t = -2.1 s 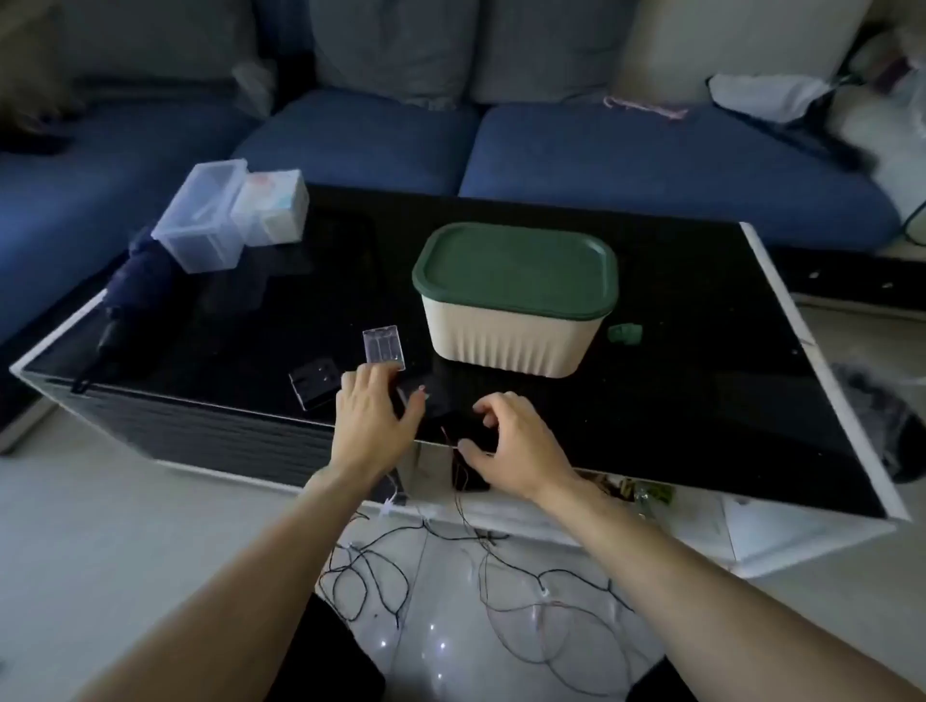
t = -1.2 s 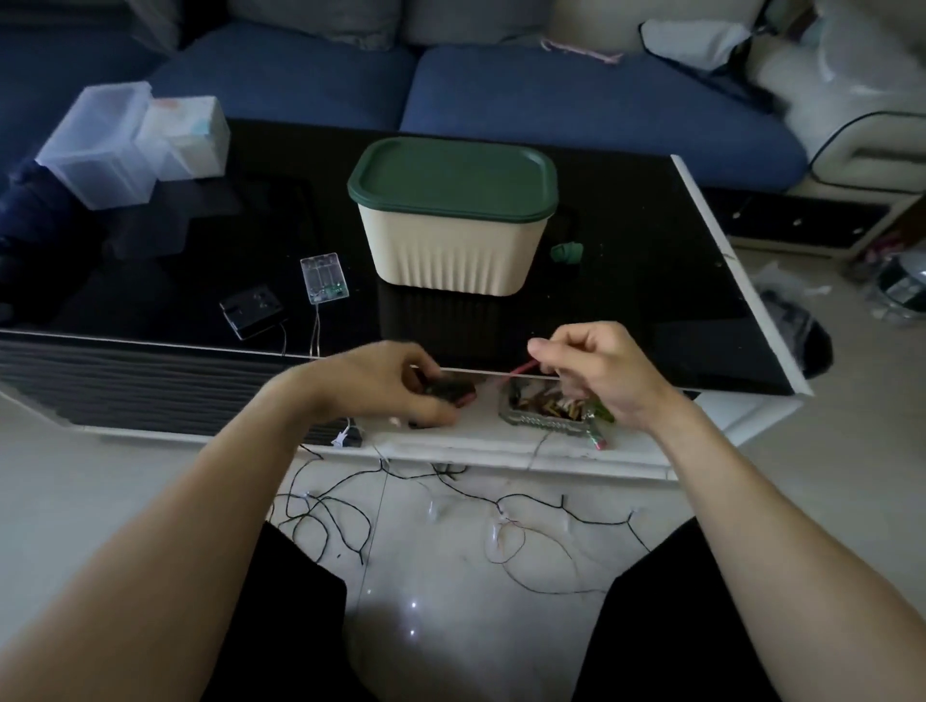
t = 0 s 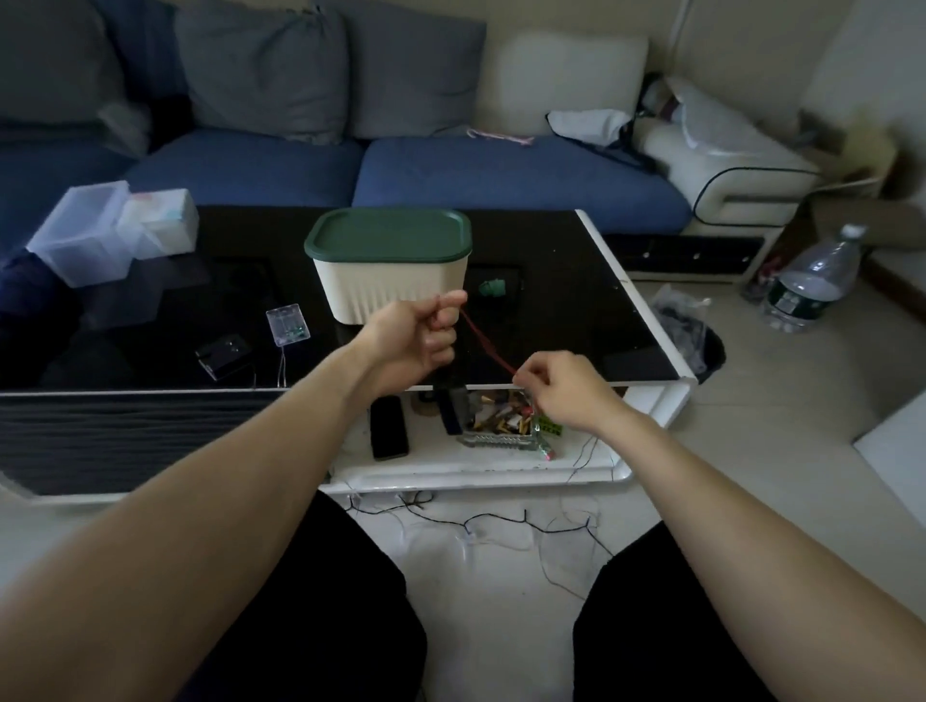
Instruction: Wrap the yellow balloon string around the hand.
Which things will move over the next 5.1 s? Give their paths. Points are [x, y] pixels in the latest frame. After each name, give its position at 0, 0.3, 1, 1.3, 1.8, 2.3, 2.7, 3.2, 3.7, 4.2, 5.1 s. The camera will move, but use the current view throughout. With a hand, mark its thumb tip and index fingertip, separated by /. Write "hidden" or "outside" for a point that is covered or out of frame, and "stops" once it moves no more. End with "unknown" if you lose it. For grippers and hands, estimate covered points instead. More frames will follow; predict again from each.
red-wired string light with yellow balloon bulbs and black battery box: [475, 330] [471, 406] [490, 390] [533, 391] [501, 395] [487, 394] [467, 418] [530, 395] [577, 364] [596, 382] [508, 383]
left hand: [445, 305]/[464, 301] [483, 348]/[490, 353] [526, 362]/[502, 367] [540, 334]/[558, 346] [533, 339]/[547, 351] [527, 333]/[520, 360] [518, 382]/[512, 416] [508, 402]/[507, 419] [562, 371]/[556, 377] [581, 372]/[576, 385] [519, 334]/[496, 339]
right hand: [516, 371]/[511, 382] [494, 427]/[494, 445] [540, 359]/[545, 374] [540, 355]/[545, 379] [542, 355]/[566, 394] [504, 447]/[485, 451] [520, 411]/[517, 416] [696, 393]/[686, 395] [715, 369]/[709, 394] [771, 435]/[766, 452] [510, 342]/[510, 351]

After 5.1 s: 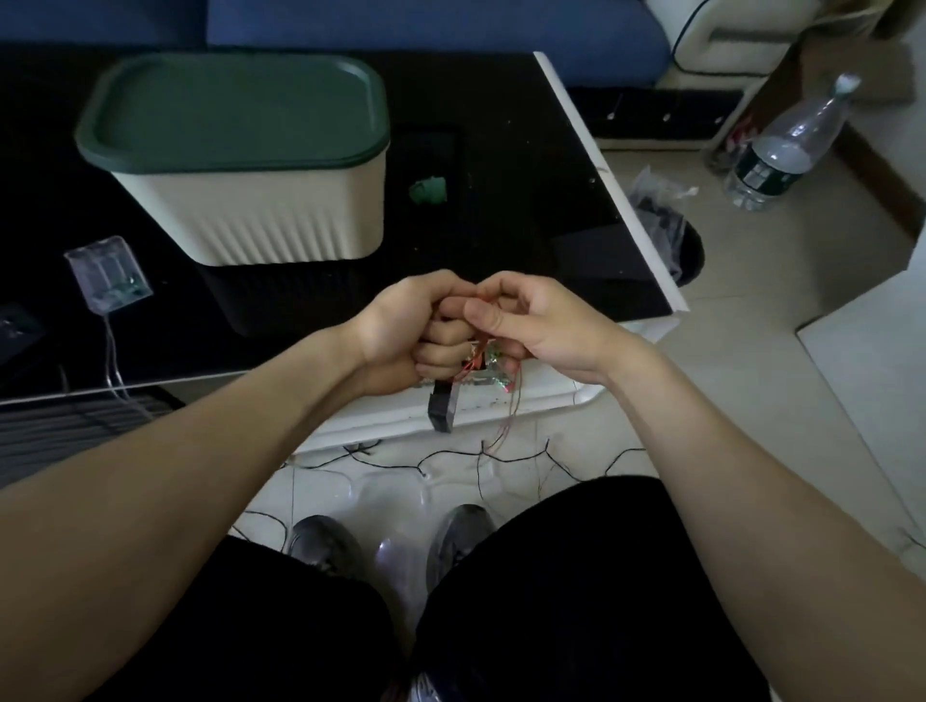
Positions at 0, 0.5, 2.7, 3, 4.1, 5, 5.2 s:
red-wired string light with yellow balloon bulbs and black battery box: [463, 371] [472, 383] [421, 477] [445, 432] [440, 441] [408, 462] [429, 432]
left hand: [475, 291]/[441, 310] [460, 336]/[422, 355] [473, 385]/[480, 432] [475, 408]/[459, 438] [463, 392]/[446, 421] [474, 377]/[476, 451] [467, 390]/[470, 448]
right hand: [464, 312]/[462, 313] [498, 349]/[498, 379] [445, 436]/[471, 430] [462, 426]/[458, 424] [469, 382]/[458, 390] [422, 422]/[446, 439] [460, 410]/[483, 424]

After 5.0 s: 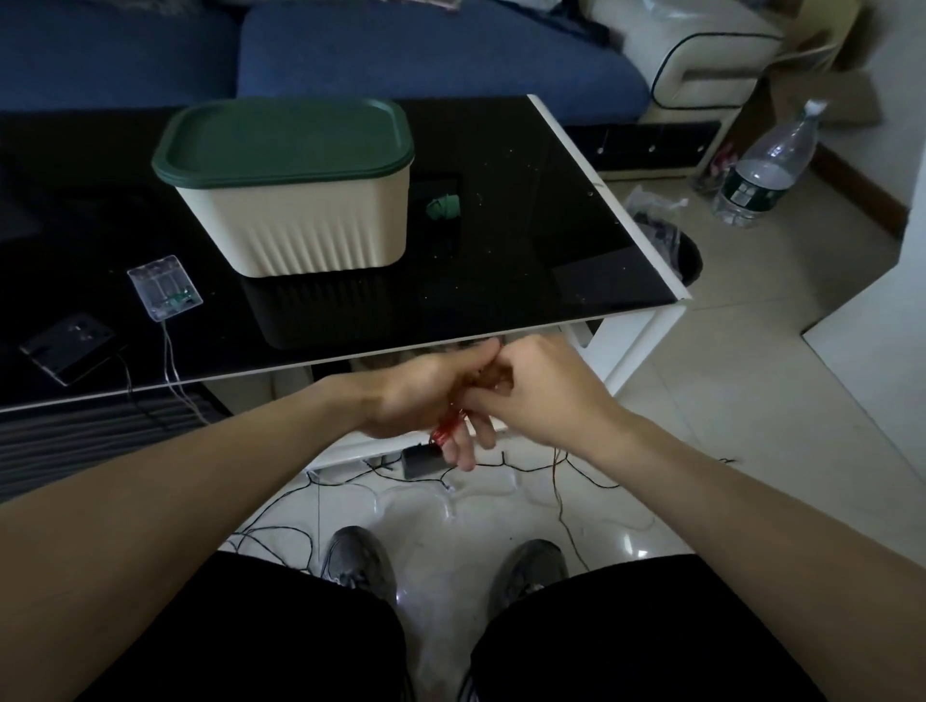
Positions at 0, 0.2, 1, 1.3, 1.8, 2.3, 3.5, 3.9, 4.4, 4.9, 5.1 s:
red-wired string light with yellow balloon bulbs and black battery box: [446, 427] [462, 405] [444, 436] [438, 432] [447, 364] [440, 432] [438, 434] [448, 424] [461, 405] [445, 356] [457, 371]
left hand: [503, 342]/[508, 417] [495, 363]/[501, 417] [498, 358]/[505, 423] [487, 377]/[495, 416] [451, 298]/[479, 334] [501, 379]/[491, 437] [498, 353]/[507, 427] [488, 382]/[496, 421] [477, 357]/[473, 389] [450, 295]/[487, 330] [471, 301]/[488, 354]
right hand: [456, 390]/[479, 405] [489, 381]/[511, 396] [458, 409]/[461, 435] [494, 378]/[510, 398] [451, 427]/[467, 460] [460, 421]/[496, 411] [447, 422]/[451, 444] [496, 391]/[509, 404] [515, 362]/[523, 396] [472, 434]/[477, 442] [447, 436]/[445, 439]

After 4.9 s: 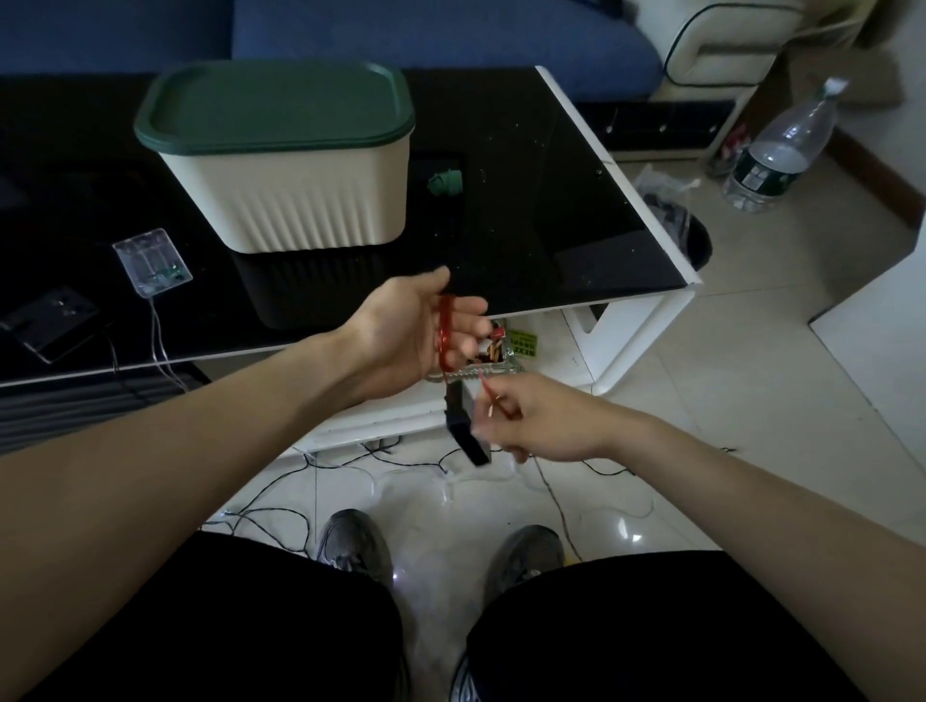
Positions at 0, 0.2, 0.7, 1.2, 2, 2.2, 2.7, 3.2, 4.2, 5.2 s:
red-wired string light with yellow balloon bulbs and black battery box: [444, 339] [456, 355] [454, 403] [457, 404] [478, 398] [461, 337] [446, 400] [443, 428] [442, 331] [425, 432]
left hand: [451, 274]/[489, 312] [473, 281]/[489, 337] [511, 339]/[496, 425] [505, 343]/[504, 423] [494, 348]/[481, 373] [453, 279]/[455, 300] [494, 327]/[500, 385] [504, 376]/[455, 466] [435, 253]/[479, 290] [489, 367]/[473, 384]
right hand: [471, 420]/[476, 429] [446, 422]/[443, 425] [470, 413]/[483, 401] [486, 369]/[495, 369] [508, 351]/[508, 365] [506, 363]/[500, 398] [440, 412]/[446, 433] [442, 458]/[466, 449] [509, 377]/[504, 407] [468, 388]/[494, 369]

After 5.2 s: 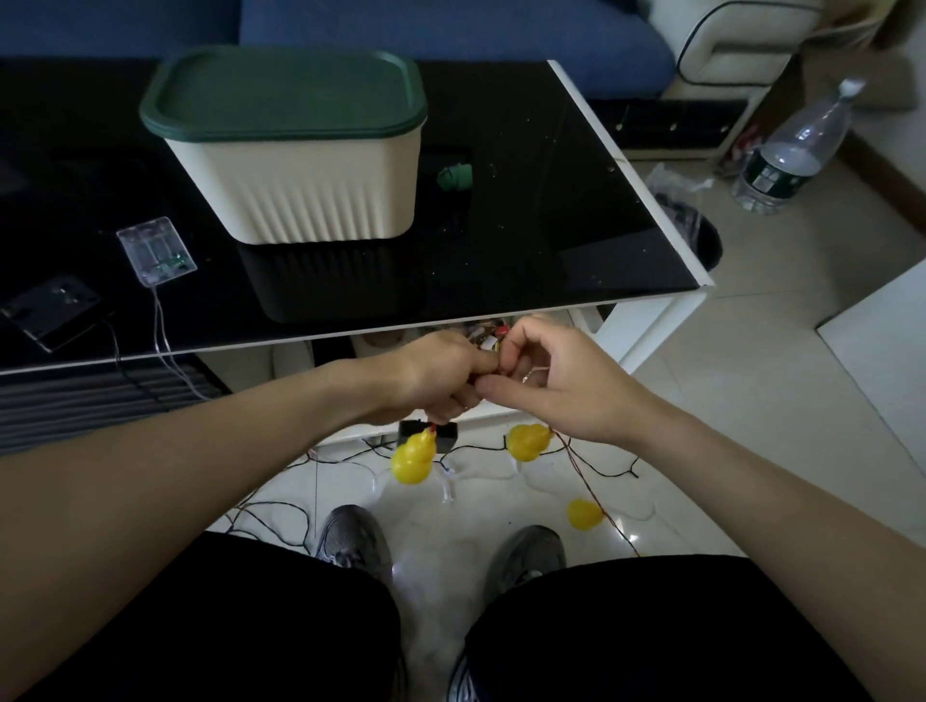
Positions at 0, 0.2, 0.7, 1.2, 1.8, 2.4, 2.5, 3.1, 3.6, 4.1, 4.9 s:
red-wired string light with yellow balloon bulbs and black battery box: [431, 431] [417, 418] [453, 361] [466, 370] [424, 440] [433, 425] [434, 419] [388, 430] [443, 392] [477, 407] [446, 441]
left hand: [497, 366]/[481, 384] [489, 372]/[465, 391] [452, 290]/[423, 310] [485, 307]/[491, 306] [502, 382]/[481, 426] [495, 373]/[482, 399] [498, 374]/[459, 383] [469, 382]/[420, 421] [469, 305]/[474, 332] [513, 339]/[543, 362] [516, 383]/[495, 419]
right hand: [476, 387]/[503, 369] [483, 405]/[506, 407] [515, 388]/[536, 413] [496, 383]/[481, 373] [463, 414]/[516, 386] [529, 447]/[478, 442] [548, 458]/[500, 464] [575, 392]/[627, 414] [555, 382]/[569, 401] [491, 407]/[493, 420] [545, 421]/[558, 427]

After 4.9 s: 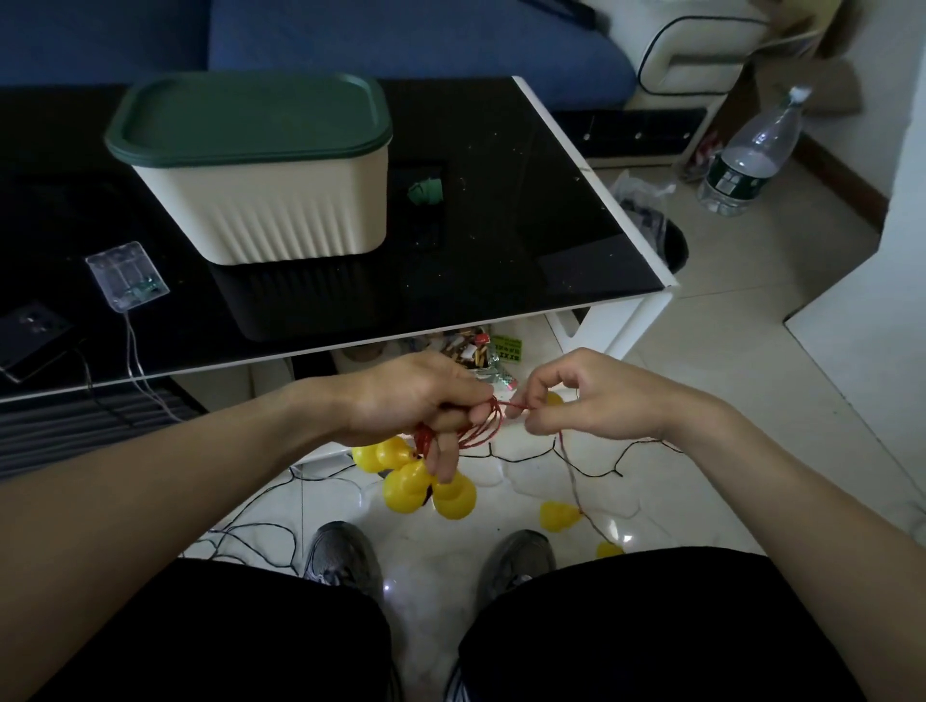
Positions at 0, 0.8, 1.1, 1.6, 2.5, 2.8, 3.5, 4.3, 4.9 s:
red-wired string light with yellow balloon bulbs and black battery box: [424, 449] [444, 402] [452, 397] [459, 441] [420, 424] [416, 409] [462, 440] [425, 450] [419, 426]
left hand: [489, 389]/[469, 425] [477, 330]/[488, 342] [486, 332]/[494, 337] [507, 356]/[514, 417] [462, 333]/[449, 357] [455, 322]/[468, 352] [502, 351]/[526, 401] [493, 366]/[463, 392] [450, 330]/[445, 354]
right hand: [520, 424]/[532, 429] [512, 381]/[512, 404] [498, 388]/[499, 408] [491, 396]/[493, 404] [545, 372]/[561, 456] [540, 385]/[554, 420] [495, 390]/[486, 402] [522, 409]/[533, 438] [513, 399]/[547, 424]

